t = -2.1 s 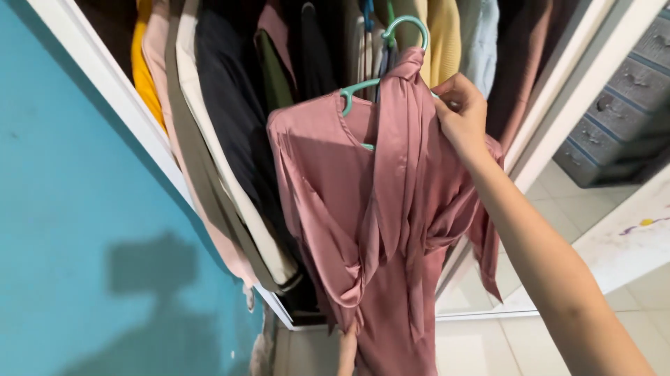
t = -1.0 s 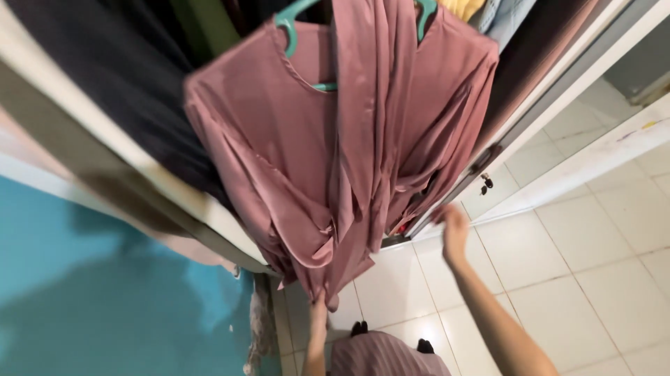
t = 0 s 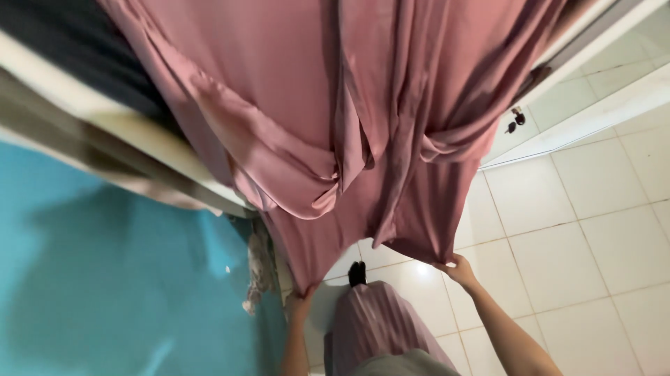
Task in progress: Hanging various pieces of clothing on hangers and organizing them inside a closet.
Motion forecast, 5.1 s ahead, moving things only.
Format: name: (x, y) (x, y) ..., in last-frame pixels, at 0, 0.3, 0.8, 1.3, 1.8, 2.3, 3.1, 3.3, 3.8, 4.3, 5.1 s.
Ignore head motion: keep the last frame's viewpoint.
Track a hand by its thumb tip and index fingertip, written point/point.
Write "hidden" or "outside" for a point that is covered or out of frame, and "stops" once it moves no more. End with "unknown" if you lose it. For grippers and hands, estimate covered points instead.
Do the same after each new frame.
pink satin dress on teal hanger: (351, 120) (361, 128) (363, 141) (371, 153) (393, 148) (388, 153) (353, 172) (333, 170) (342, 186) (376, 163) (382, 199)
left hand: (316, 284)/(306, 292) (287, 269)/(288, 268) (318, 313)/(313, 311) (313, 296)/(314, 294) (322, 292)/(323, 294) (337, 306)/(331, 309) (348, 347)/(341, 340) (364, 364)/(359, 350) outside/(379, 375) (394, 338)/(396, 325) outside
right hand: (435, 262)/(439, 257) (470, 251)/(466, 251) (454, 286)/(456, 287) (482, 264)/(471, 276) (504, 288)/(504, 292) (483, 287)/(489, 285) (432, 324)/(434, 318) (385, 348)/(384, 339) (387, 354)/(388, 354) outside (469, 340)/(465, 340)

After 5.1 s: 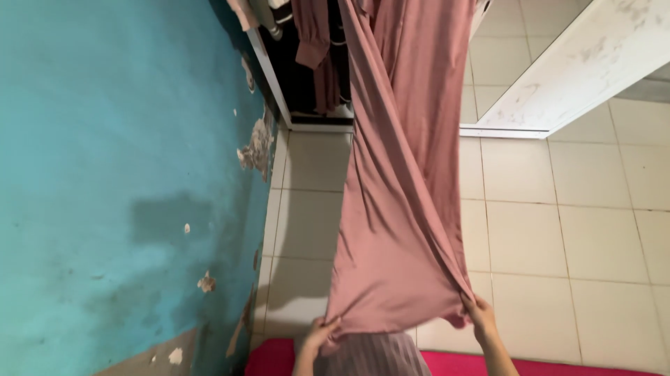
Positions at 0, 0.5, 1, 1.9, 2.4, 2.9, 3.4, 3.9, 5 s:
pink satin dress on teal hanger: (403, 162) (375, 158) (385, 142) (411, 126) (413, 93) (434, 27) outside outside outside
left hand: (341, 318)/(342, 318) (316, 297)/(313, 294) (372, 313)/(366, 307) (375, 288)/(367, 272) (418, 291)/(430, 280) (433, 219)/(438, 206) (428, 106)/(432, 82) (492, 9)/outside outside
right hand: (464, 297)/(460, 298) (436, 285)/(434, 286) (395, 291)/(398, 290) (417, 322)/(410, 308) (430, 308)/(431, 292) (432, 239)/(446, 219) (537, 97)/(530, 85) outside (489, 2)/outside

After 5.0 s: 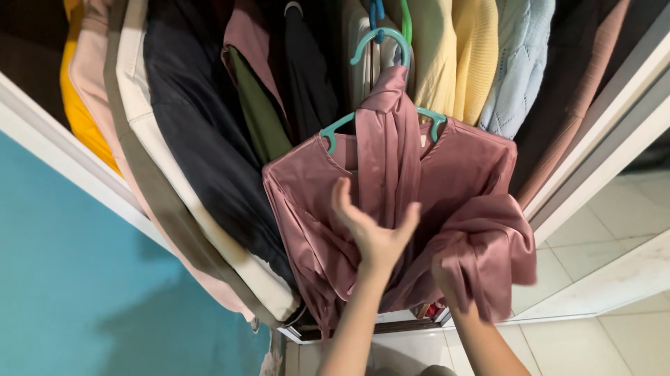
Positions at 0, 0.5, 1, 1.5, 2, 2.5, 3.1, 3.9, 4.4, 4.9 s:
pink satin dress on teal hanger: (398, 198) (385, 212) (365, 202) (362, 209) (371, 214) (365, 212) (377, 197) (380, 197) (388, 216) (378, 206)
left hand: (410, 202)/(348, 179) (355, 210)/(357, 200) (334, 179)/(330, 164) (333, 182)/(328, 161) (345, 192)/(326, 178) (334, 182)/(325, 168) (356, 182)/(341, 174) (369, 213)/(367, 197) (375, 217)/(373, 191) (340, 172)/(325, 141)
right hand: (376, 254)/(402, 231) (399, 252)/(417, 233) (339, 197)/(356, 178) (347, 206)/(361, 175) (373, 212)/(349, 187) (364, 192)/(371, 173) (400, 174)/(421, 163) (402, 168)/(411, 152) (445, 149)/(446, 142) (438, 145)/(438, 140)

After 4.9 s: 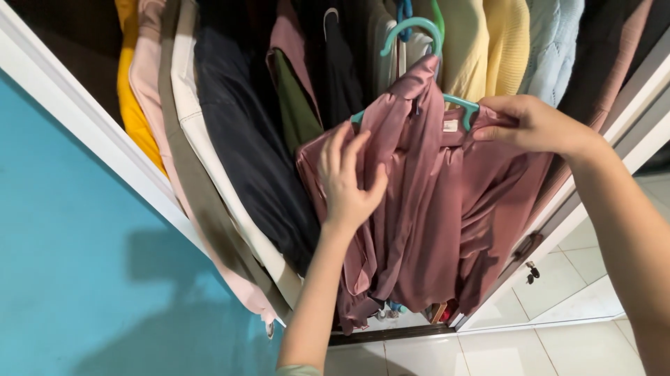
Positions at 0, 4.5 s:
pink satin dress on teal hanger: (419, 198) (402, 71)
dark navy jacket: (246, 151) (296, 25)
left hand: (381, 165)/(367, 133) outside
right hand: (479, 136)/(478, 132) (456, 83)/(432, 46)

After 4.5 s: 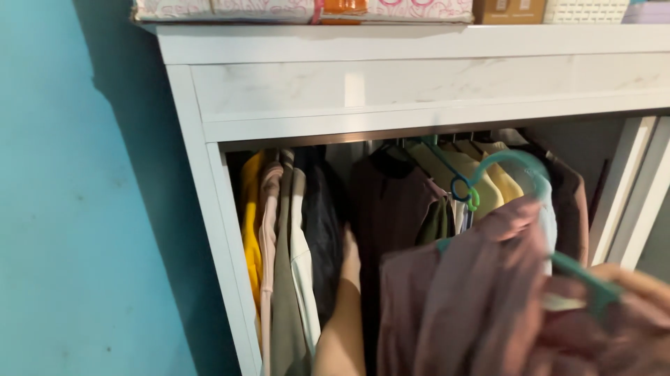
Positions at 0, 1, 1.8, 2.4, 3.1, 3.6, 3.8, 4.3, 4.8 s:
pink satin dress on teal hanger: (492, 308) (351, 271) (334, 250) (329, 234) (328, 213) (331, 197) (326, 191) (308, 182) (308, 182)
dark navy jacket: (325, 240) (289, 271) (292, 182) stops
black garment with white trim: hidden (430, 291) (407, 279) (402, 247) hidden hidden hidden hidden (365, 215)
left hand: (339, 213)/(335, 207) (305, 249)/(299, 249) (349, 207)/(328, 176) (335, 171)/(328, 153) (272, 127)/(264, 107) (265, 164)/(259, 147) (279, 131)/(273, 114) (283, 132)/(277, 116) (292, 129)/(290, 116)
right hand: outside/(613, 327) (338, 191)/(340, 175) (381, 196)/(383, 164) (367, 172)/(362, 142) (296, 126)/(296, 112) (306, 129)/(310, 112) (307, 132)/(311, 115) (345, 173)/(349, 158) (356, 183)/(359, 169)

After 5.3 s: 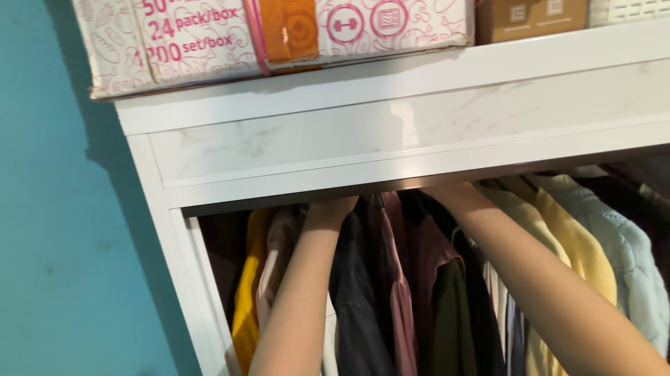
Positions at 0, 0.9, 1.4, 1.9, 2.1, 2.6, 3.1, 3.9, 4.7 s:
pink satin dress on teal hanger: (398, 287) (418, 291) (449, 306) (333, 363) outside outside outside stops
olive green and mauve garment: (445, 292) (446, 306) (477, 362) outside outside outside outside (496, 344) (424, 328)
black garment with white trim: (477, 298) (493, 316) (558, 367) (433, 366) outside outside outside outside (439, 325)
left hand: (362, 166)/(358, 154) (401, 224)/(404, 194) outside/(458, 360) outside outside outside outside (544, 353)/(490, 311) (481, 361)/(441, 326)
right hand: (391, 170)/(396, 152) (420, 173)/(417, 148) outside/(566, 316) outside outside outside outside (570, 255)/(537, 218) (486, 336)/(449, 270)

